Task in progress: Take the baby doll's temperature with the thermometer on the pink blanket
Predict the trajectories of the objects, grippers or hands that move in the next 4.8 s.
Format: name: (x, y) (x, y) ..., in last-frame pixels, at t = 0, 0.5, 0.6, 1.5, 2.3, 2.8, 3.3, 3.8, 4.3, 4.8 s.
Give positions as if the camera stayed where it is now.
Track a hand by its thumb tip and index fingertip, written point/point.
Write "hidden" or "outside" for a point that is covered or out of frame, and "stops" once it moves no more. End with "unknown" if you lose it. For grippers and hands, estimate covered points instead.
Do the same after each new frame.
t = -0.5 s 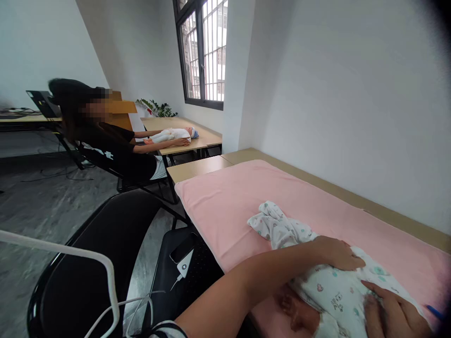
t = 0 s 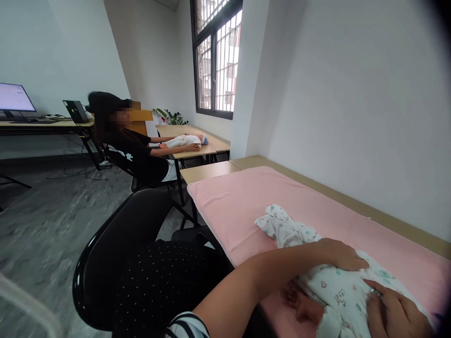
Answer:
left hand: (370, 270)/(355, 261) (363, 264)/(356, 265) (365, 263)/(356, 264) (372, 266)/(360, 265) (368, 264)/(358, 266) (358, 256)/(354, 260) unknown
right hand: (368, 297)/(367, 286) (369, 295)/(365, 284) (370, 294)/(364, 282) (372, 299)/(370, 288) (373, 296)/(367, 284) (378, 294)/(363, 276) (421, 309)/(410, 284) outside outside outside

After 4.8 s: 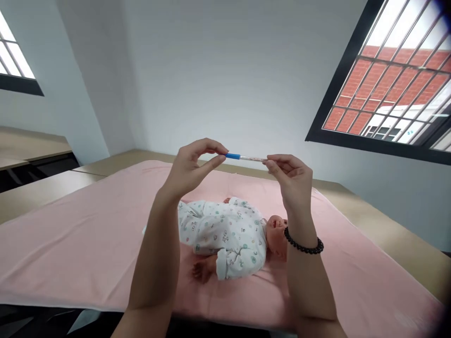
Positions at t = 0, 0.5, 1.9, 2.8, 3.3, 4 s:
glass thermometer with blue end: (245, 159) (246, 161) (285, 160) (272, 208) (268, 216) (268, 217)
white patterned baby onesie: (217, 230) (217, 230) (217, 230) (217, 230) (229, 238) (229, 242)
left hand: (228, 159)/(227, 153) (227, 155)/(224, 159) (251, 205)/(243, 204) (255, 223)/(255, 223) (254, 222)/(254, 224) (255, 226)/(255, 227)
right hand: (266, 162)/(268, 157) (276, 158)/(270, 172) (304, 164)/(305, 166) (283, 210)/(288, 212) (283, 225)/(283, 223) (280, 222)/(282, 221)

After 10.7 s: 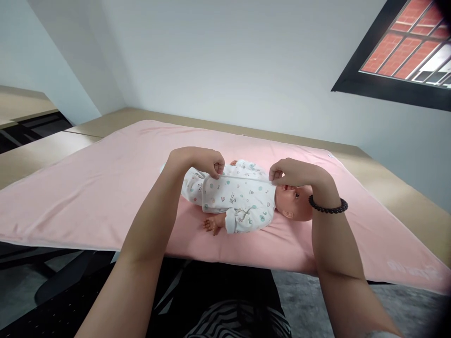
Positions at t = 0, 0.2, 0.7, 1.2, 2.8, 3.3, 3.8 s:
glass thermometer with blue end: hidden hidden hidden hidden hidden (278, 177) (262, 169)
white patterned baby onesie: (227, 193) (228, 194) (230, 198) (229, 204) (223, 196) (226, 193) (227, 192)
left hand: (216, 179)/(217, 176) (217, 180)/(217, 178) (211, 201)/(215, 201) (214, 207)/(215, 206) (231, 162)/(230, 157) (246, 169)/(245, 168) (248, 160)/(245, 163)
right hand: (281, 184)/(278, 186) (280, 186)/(276, 187) (283, 207)/(278, 210) (275, 211)/(269, 212) (288, 175)/(285, 171) (292, 184)/(295, 184) (278, 169)/(278, 170)

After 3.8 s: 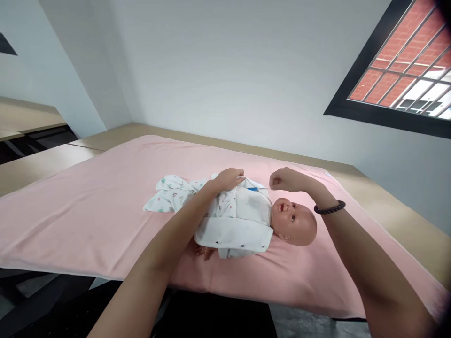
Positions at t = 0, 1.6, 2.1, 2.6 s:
left hand: (245, 179)/(242, 182) (238, 181)/(237, 186) (233, 197)/(230, 201) (233, 181)/(230, 181)
right hand: (275, 190)/(275, 191) (258, 192)/(260, 189) (258, 189)/(259, 185) (263, 187)/(258, 185)

